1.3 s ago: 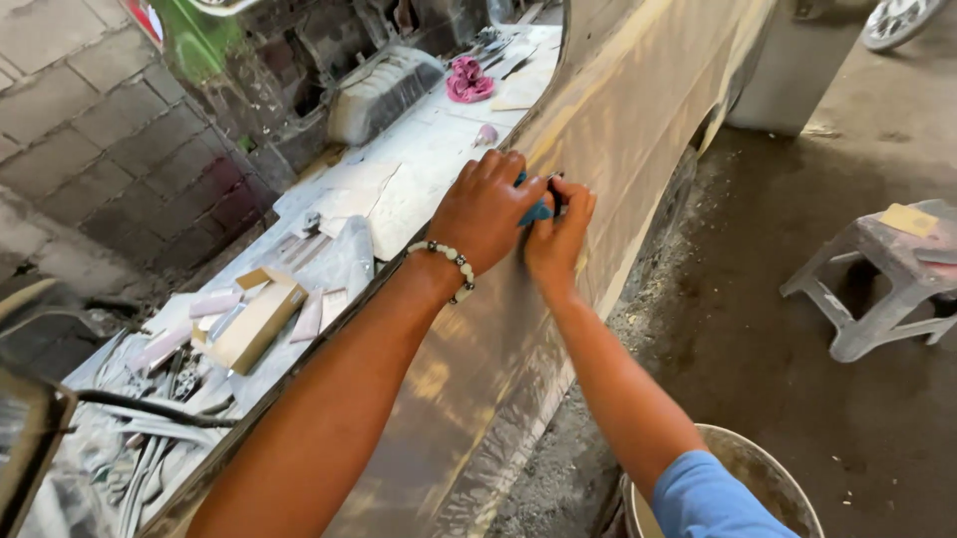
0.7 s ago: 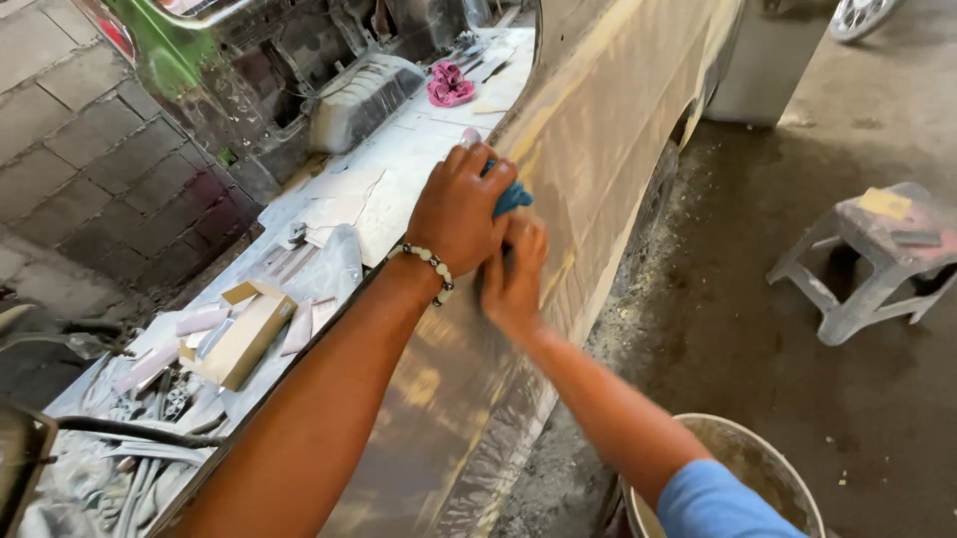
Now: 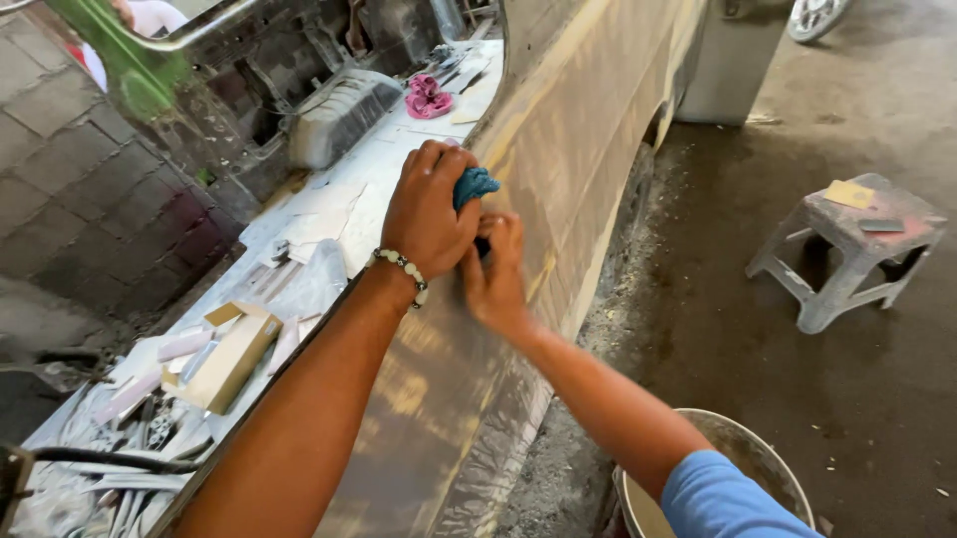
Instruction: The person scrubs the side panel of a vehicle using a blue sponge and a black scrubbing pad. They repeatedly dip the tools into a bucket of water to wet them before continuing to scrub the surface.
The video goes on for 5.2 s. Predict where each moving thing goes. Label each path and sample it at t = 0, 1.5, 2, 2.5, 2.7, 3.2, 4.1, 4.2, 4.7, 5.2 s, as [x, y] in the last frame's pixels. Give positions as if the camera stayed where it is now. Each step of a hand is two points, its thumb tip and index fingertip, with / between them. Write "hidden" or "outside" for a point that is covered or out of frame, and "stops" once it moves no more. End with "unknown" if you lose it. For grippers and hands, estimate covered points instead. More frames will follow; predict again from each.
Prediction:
blue sponge cloth: [474, 185] [471, 187] [469, 183] [475, 192] [476, 191] [476, 194] [479, 208] stops
black scrubbing pad: [481, 247] [440, 284] [480, 238] [482, 245] [478, 244] [478, 251] [478, 271] [509, 222] [511, 242] [478, 293]
left hand: [469, 196]/[468, 166] [470, 196]/[471, 171] [469, 197]/[471, 173] [473, 201]/[473, 176] [474, 201]/[474, 176] [473, 205]/[474, 179] [475, 213]/[477, 190] [477, 215]/[479, 193] stops
right hand: [476, 224]/[480, 214] [445, 285]/[446, 275] [469, 268]/[466, 263] [469, 260]/[484, 222] [468, 259]/[482, 225] [465, 261]/[479, 240] [478, 279]/[483, 265] [496, 237]/[503, 228] [500, 251]/[504, 240] [484, 294]/[488, 281]

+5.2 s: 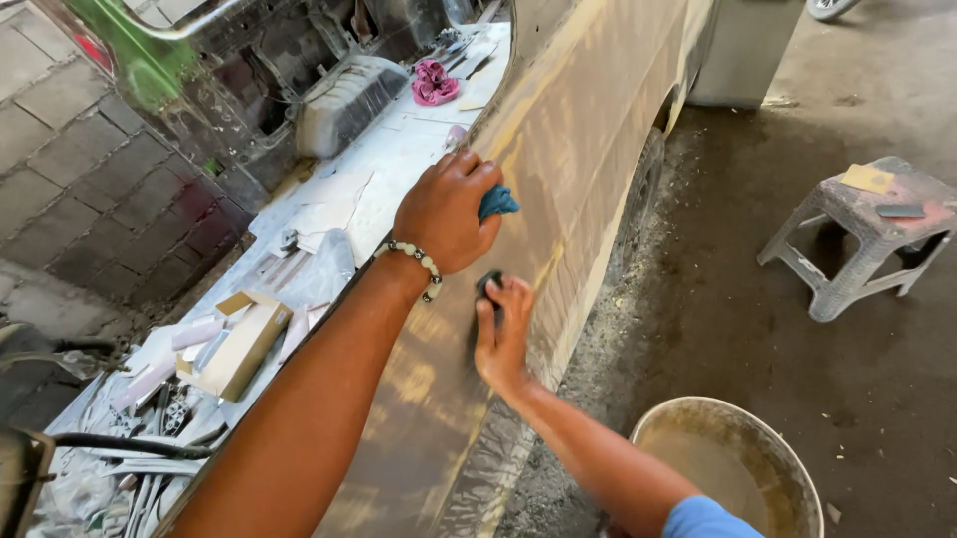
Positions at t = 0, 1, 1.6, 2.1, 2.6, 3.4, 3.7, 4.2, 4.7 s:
black scrubbing pad: [489, 285] [550, 227] [509, 297] [516, 319] [546, 288] [542, 313] [530, 318] [528, 328] [538, 317]
right hand: [495, 287]/[499, 273] [537, 241]/[543, 234] [514, 297]/[518, 291] [520, 316]/[524, 309] [539, 304]/[545, 298] [538, 320]/[543, 312] [529, 321]/[536, 313] [531, 324]/[540, 314] [535, 315]/[543, 307]

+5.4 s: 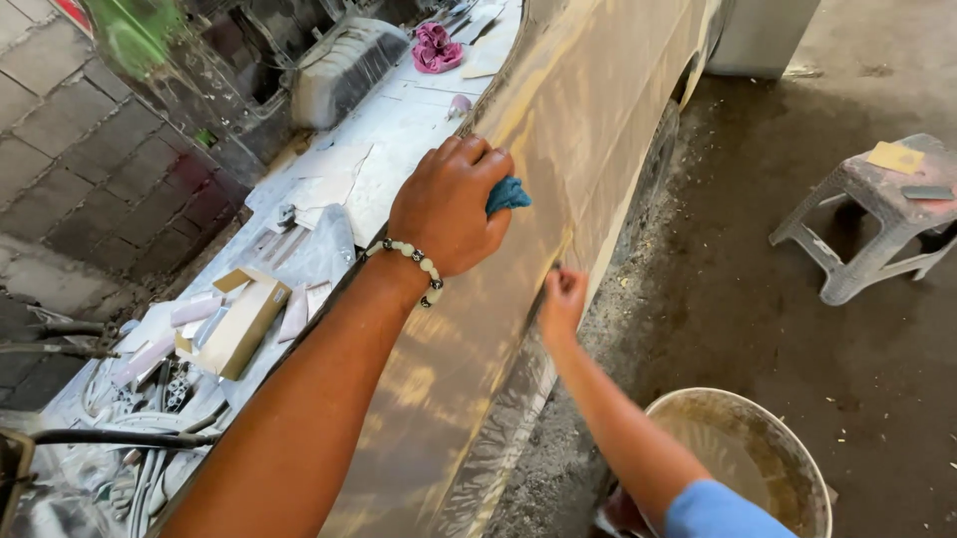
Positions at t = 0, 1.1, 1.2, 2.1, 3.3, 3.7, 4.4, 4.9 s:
blue sponge cloth: [507, 196] [508, 186] [509, 186] [508, 186] [506, 184] [507, 182] [508, 168] [499, 160]
black scrubbing pad: [556, 271] [564, 250] [573, 230] [561, 222] [545, 175] [548, 160] [500, 251] [528, 150]
left hand: [501, 206]/[504, 176] [505, 197]/[507, 171] [505, 198]/[507, 170] [501, 197]/[504, 165] [497, 201]/[500, 168] [499, 197]/[501, 165] [499, 186]/[505, 146] [494, 176]/[500, 135]
right hand: [553, 272]/[562, 271] [556, 258]/[562, 260] [562, 242]/[569, 241] [548, 233]/[555, 229] [539, 192]/[545, 183] [533, 175]/[542, 160] [499, 222]/[501, 206] [518, 166]/[523, 151]

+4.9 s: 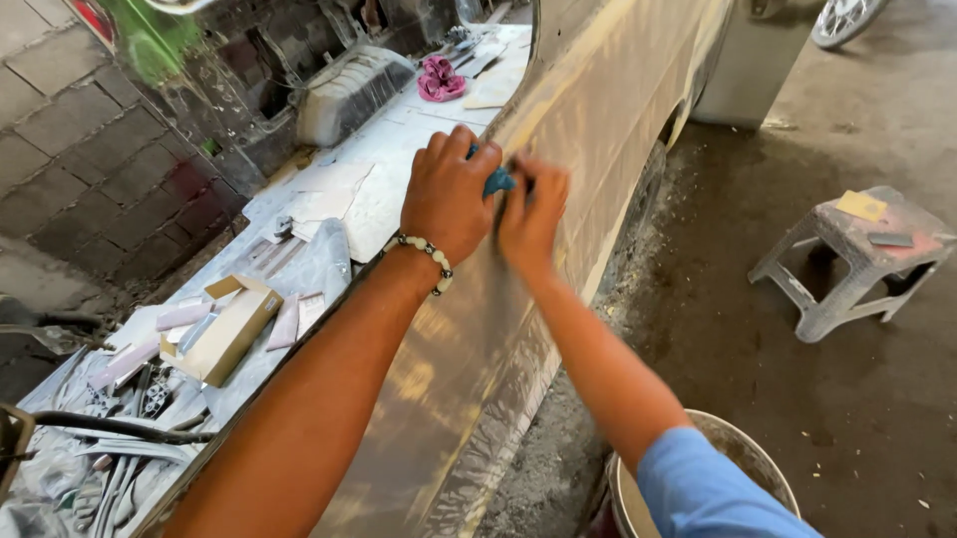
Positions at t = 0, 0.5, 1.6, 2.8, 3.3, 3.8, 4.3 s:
blue sponge cloth: [496, 181] [496, 176] [473, 279] [444, 310] stops
black scrubbing pad: [522, 175] [534, 157] [465, 322] [495, 275] [513, 236] [526, 249] [519, 262]
left hand: [491, 195]/[498, 159] [487, 189]/[495, 159] [476, 292]/[459, 266] [439, 334]/[458, 311] [438, 350]/[453, 317] [443, 343]/[455, 316] [443, 343]/[455, 316]
right hand: [512, 189]/[517, 176] [519, 175]/[525, 156] [461, 334]/[468, 312] [489, 281]/[494, 266] [502, 248]/[506, 233] [515, 254]/[520, 241] [505, 269]/[513, 256]

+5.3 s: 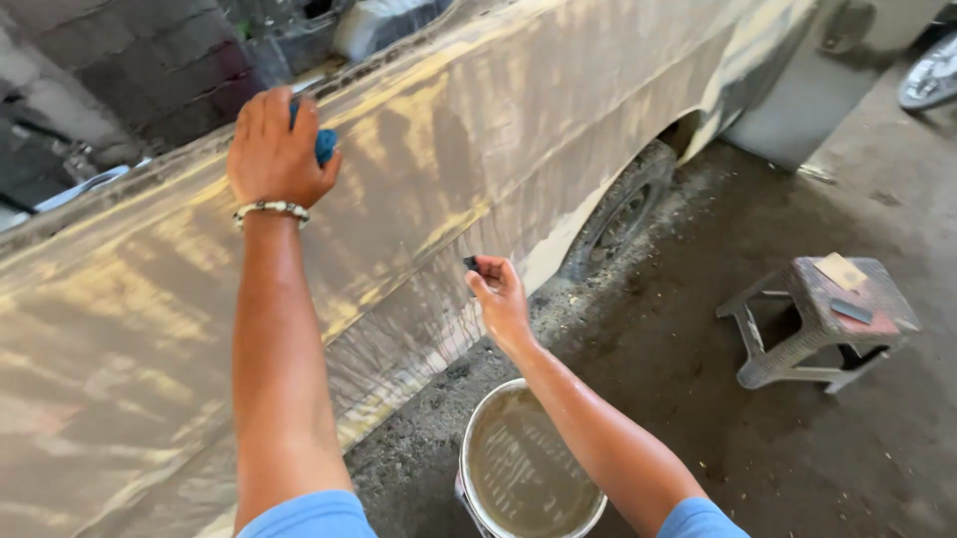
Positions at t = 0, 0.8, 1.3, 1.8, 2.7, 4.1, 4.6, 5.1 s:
blue sponge cloth: [321, 142] [325, 133] [306, 95] [299, 98] [453, 361] hidden [490, 432] [491, 455]
black scrubbing pad: [473, 265] [504, 363] [528, 351] [486, 259] [467, 346] hidden [453, 467] hidden
left hand: [336, 149]/[312, 110] [324, 149]/[307, 115] [320, 107]/[288, 78] [313, 99]/[277, 77] [453, 341]/[441, 361] unknown
right hand: [470, 278]/[478, 267] [503, 373]/[505, 358] [529, 370]/[522, 362] [495, 264]/[485, 258] [449, 331]/[447, 339] [464, 432]/[470, 441] [450, 406]/[461, 447] [485, 472]/[479, 473]

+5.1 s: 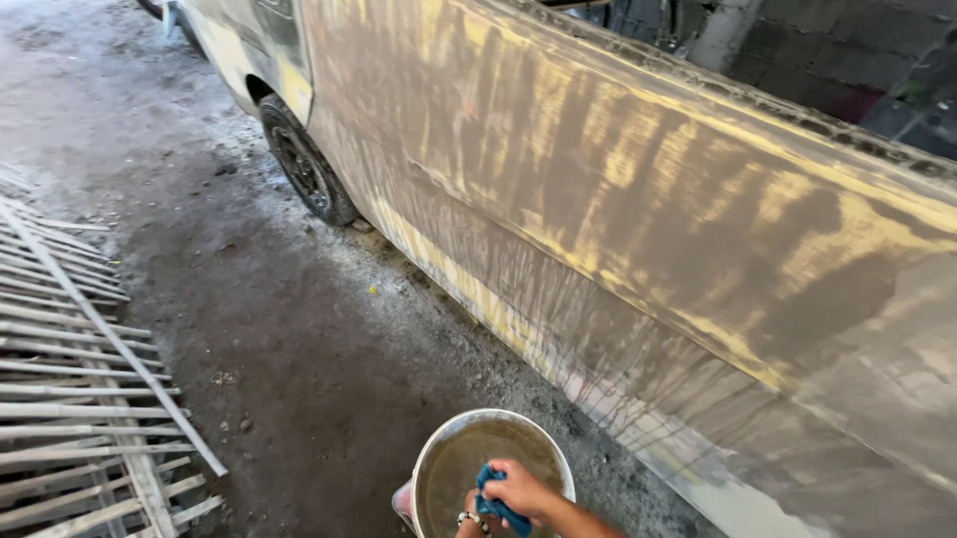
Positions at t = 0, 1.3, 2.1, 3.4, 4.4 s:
blue sponge cloth: [499, 498] [738, 188] [906, 254] outside outside
black scrubbing pad: hidden [510, 482] [751, 295] outside hidden
left hand: [486, 463]/[495, 472] [500, 464]/[511, 469] [773, 304]/[742, 286] outside outside
right hand: [481, 493]/[480, 487] [695, 236]/[701, 185] [931, 296]/[869, 262] outside outside

